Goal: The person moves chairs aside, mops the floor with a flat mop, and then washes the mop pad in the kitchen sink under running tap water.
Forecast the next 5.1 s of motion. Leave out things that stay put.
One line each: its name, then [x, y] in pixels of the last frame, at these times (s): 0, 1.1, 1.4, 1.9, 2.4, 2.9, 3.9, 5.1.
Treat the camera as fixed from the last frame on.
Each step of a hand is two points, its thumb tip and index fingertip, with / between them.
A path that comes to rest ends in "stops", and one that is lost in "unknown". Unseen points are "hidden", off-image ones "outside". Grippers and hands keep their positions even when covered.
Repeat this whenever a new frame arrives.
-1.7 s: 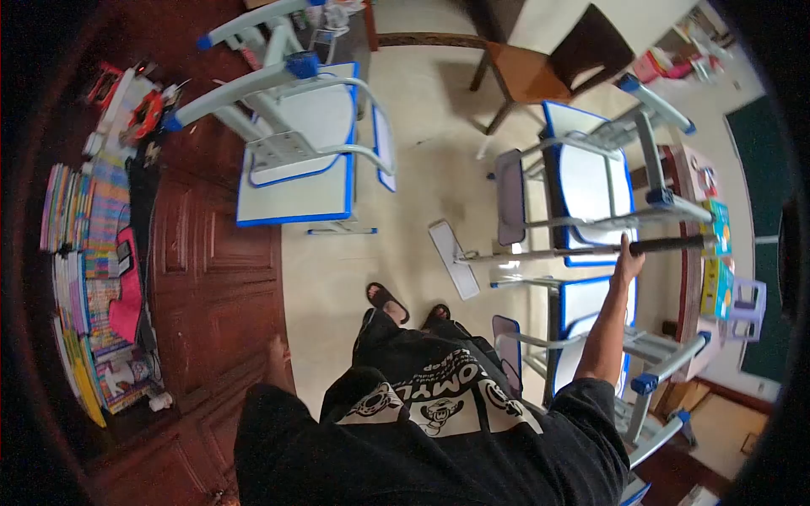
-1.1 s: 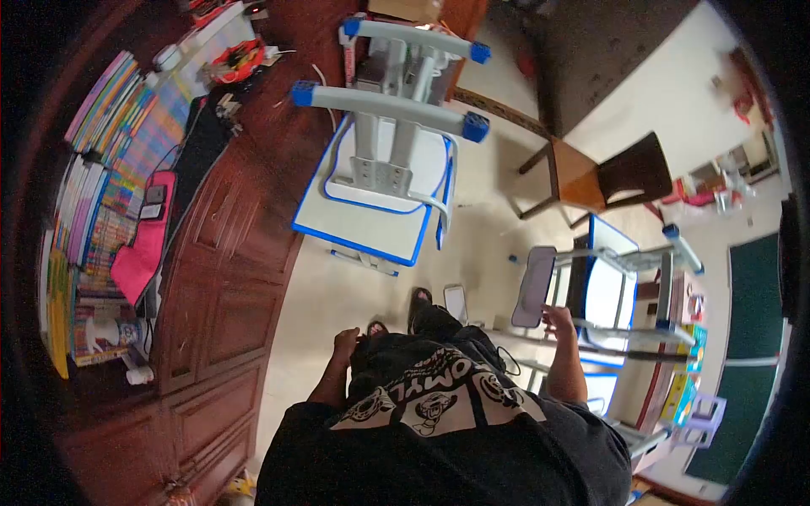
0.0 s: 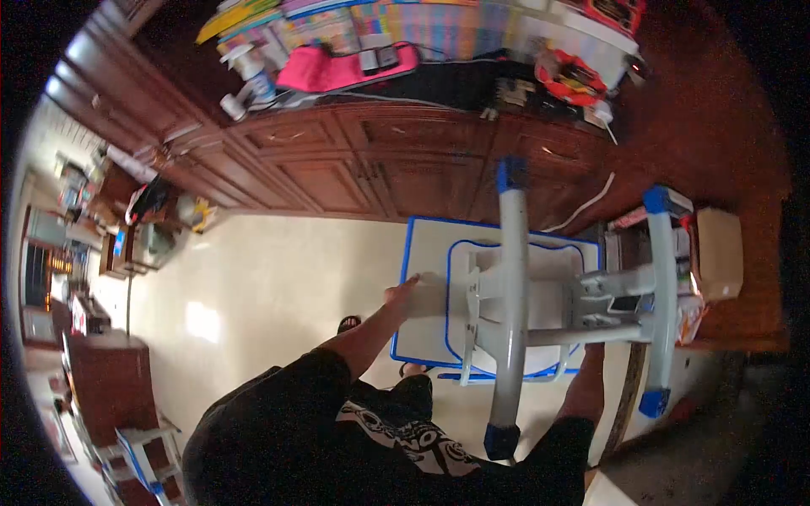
flat mop with long handle: hidden hidden hidden hidden hidden [368, 465] [378, 480] [496, 450]
white school desk with blue trim: [487, 301] [316, 260] [295, 246] [290, 244] [298, 250] [316, 243] stops
gray school chair with blue trim: [544, 304] [291, 262] [254, 249] [246, 240] [255, 243] [269, 235] stops
left hand: [416, 277]/[415, 287] [233, 244]/[238, 247] [192, 208]/[196, 209] [192, 206]/[195, 206] [217, 237]/[220, 234] [257, 330]/[256, 331] [401, 358]/[396, 355] [508, 319]/[501, 319]
right hand: [593, 314]/[595, 310] [388, 266]/[388, 265] [356, 251]/[356, 264] [346, 245]/[350, 261] [351, 293]/[374, 295] [389, 492]/[405, 502] [352, 500]/[357, 504] [468, 488]/[472, 491]

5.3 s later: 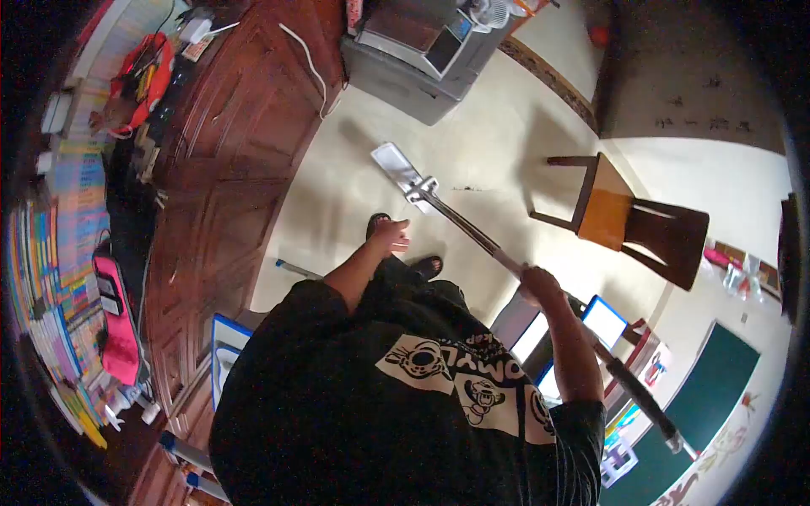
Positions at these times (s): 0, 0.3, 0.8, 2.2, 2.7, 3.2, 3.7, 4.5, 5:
flat mop with long handle: [501, 258] [449, 223] [426, 240] [489, 159] [530, 239] [558, 258] [442, 211] [490, 239] [498, 259]
left hand: [407, 217]/[406, 226] [429, 207]/[438, 208] [359, 234]/[364, 236] [468, 154]/[452, 150] [507, 227]/[497, 220] [546, 250]/[524, 237] [424, 192]/[400, 189] [484, 232]/[476, 223] [493, 236]/[476, 227]
right hand: [524, 286]/[528, 274] [481, 238]/[473, 225] [604, 243]/[581, 213] [605, 237]/[593, 211] [619, 329]/[616, 304] [645, 363]/[641, 351] [569, 291]/[557, 261] [581, 355]/[576, 332] [596, 388]/[595, 363]

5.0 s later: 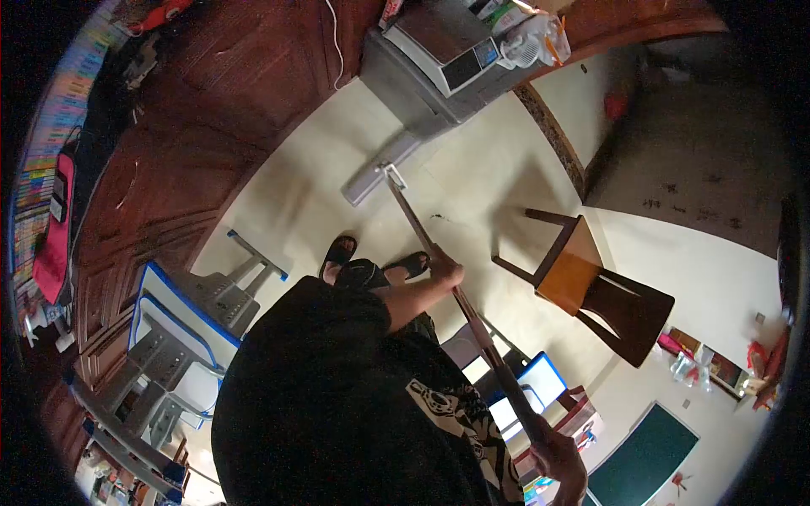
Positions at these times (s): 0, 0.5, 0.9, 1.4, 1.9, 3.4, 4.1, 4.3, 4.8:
flat mop with long handle: [453, 286] [406, 206] [420, 243] [442, 288] [361, 252] [599, 146] [657, 142] [645, 182] [618, 202]
left hand: [452, 264]/[438, 251] [394, 183]/[389, 180] [413, 228]/[408, 220] [443, 264]/[425, 250] [351, 220]/[344, 217] [535, 168]/[532, 167] [620, 137]/[614, 140] [647, 179]/[641, 176] [691, 205]/[676, 216]
right hand: [532, 445]/[535, 419] [495, 335]/[490, 307] [490, 374]/[489, 350] [524, 452]/[530, 422] [454, 371]/[449, 341] [695, 140]/[692, 135] [703, 142]/[702, 135] [701, 168]/[699, 173] [583, 200]/[576, 194]

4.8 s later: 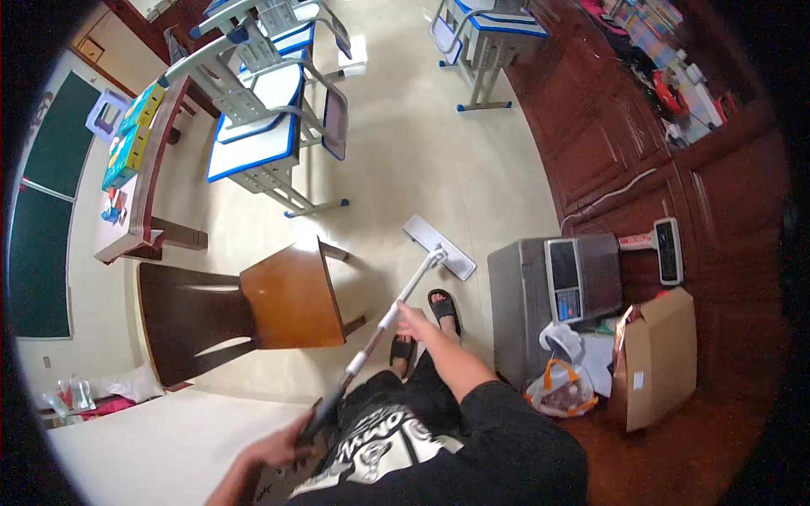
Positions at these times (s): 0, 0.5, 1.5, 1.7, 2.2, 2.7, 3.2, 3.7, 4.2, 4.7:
flat mop with long handle: [385, 324] [419, 265] [364, 330] [378, 321] [416, 304] [333, 370] [371, 246] [410, 102] [408, 94] [391, 152]
left hand: [315, 452]/[310, 412] [371, 376]/[373, 347] [359, 441]/[349, 427] [363, 436]/[347, 418] [386, 388]/[380, 368] [288, 474]/[284, 452] [321, 335]/[321, 309] [394, 126]/[388, 119] [413, 116]/[406, 123] [394, 175]/[390, 198]
right hand: [398, 302]/[399, 311] [424, 249]/[424, 254] [362, 322]/[377, 300] [378, 304]/[397, 281] [421, 285]/[441, 275] [336, 357]/[362, 344] [380, 236]/[382, 237] [409, 109]/[410, 111] [405, 100]/[415, 96] [383, 154]/[395, 146]

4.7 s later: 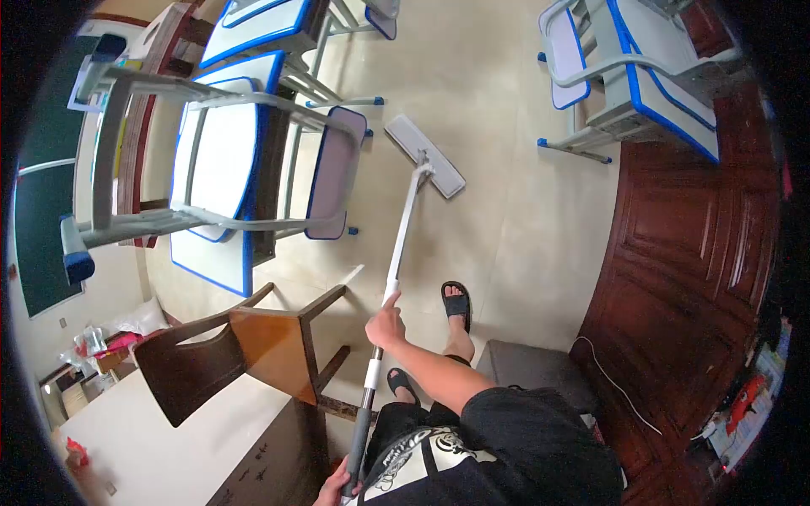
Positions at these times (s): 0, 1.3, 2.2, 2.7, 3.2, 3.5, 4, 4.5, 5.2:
flat mop with long handle: [381, 342] [355, 397] [377, 390] [392, 411] [404, 351] [390, 390] [398, 410] [412, 335] [371, 455]
left hand: [348, 468]/[348, 452] [365, 492]/[368, 472] [360, 482]/[370, 486] [365, 498]/[369, 487] [380, 461]/[386, 448] [362, 490]/[369, 480] [377, 499]/[379, 490] [383, 454]/[396, 467] outside
right hand: [376, 313]/[402, 289] [360, 372]/[365, 346] [382, 363]/[395, 336] [397, 384]/[404, 379] [409, 325]/[431, 301] [394, 360]/[417, 337] [399, 379]/[418, 355] [409, 306]/[428, 277] [381, 426]/[390, 418]

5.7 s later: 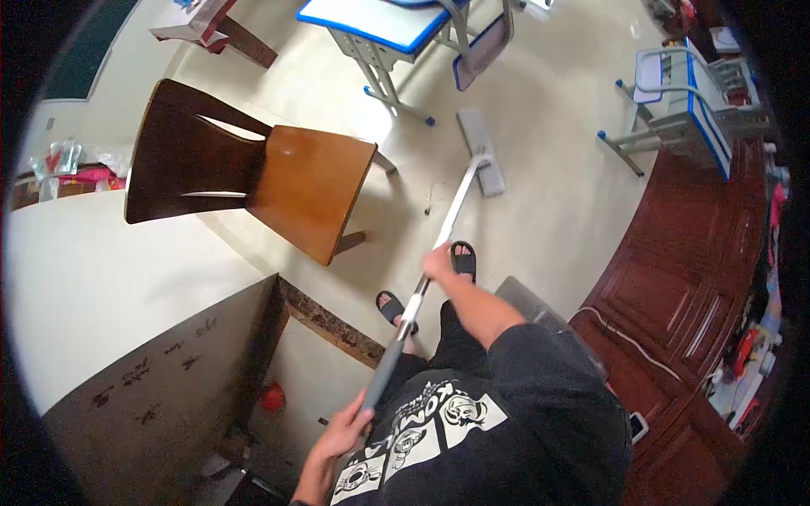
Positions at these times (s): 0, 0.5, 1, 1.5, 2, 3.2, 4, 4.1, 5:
flat mop with long handle: [427, 276] [399, 296] [382, 217] [408, 296] [427, 218] [404, 266] [355, 235] [350, 234] [232, 120]
brown wooden chair: [272, 175] [272, 175] [272, 175] [272, 175] [272, 175] [258, 175] [204, 196] stops
left hand: [370, 414]/[364, 389] [358, 459]/[350, 434] [383, 365]/[374, 351] [375, 455]/[365, 430] [231, 402]/[271, 355] [123, 192]/[121, 204] [102, 237]/[106, 251] [101, 234]/[104, 249] [101, 230]/[103, 219]
right hand: [428, 257]/[450, 242] [390, 280]/[423, 260] [377, 207]/[396, 187] [406, 288]/[404, 281] [417, 208]/[420, 212] [394, 249]/[395, 257] [346, 220]/[348, 226] [340, 217]/[341, 223] [227, 120]/[233, 122]

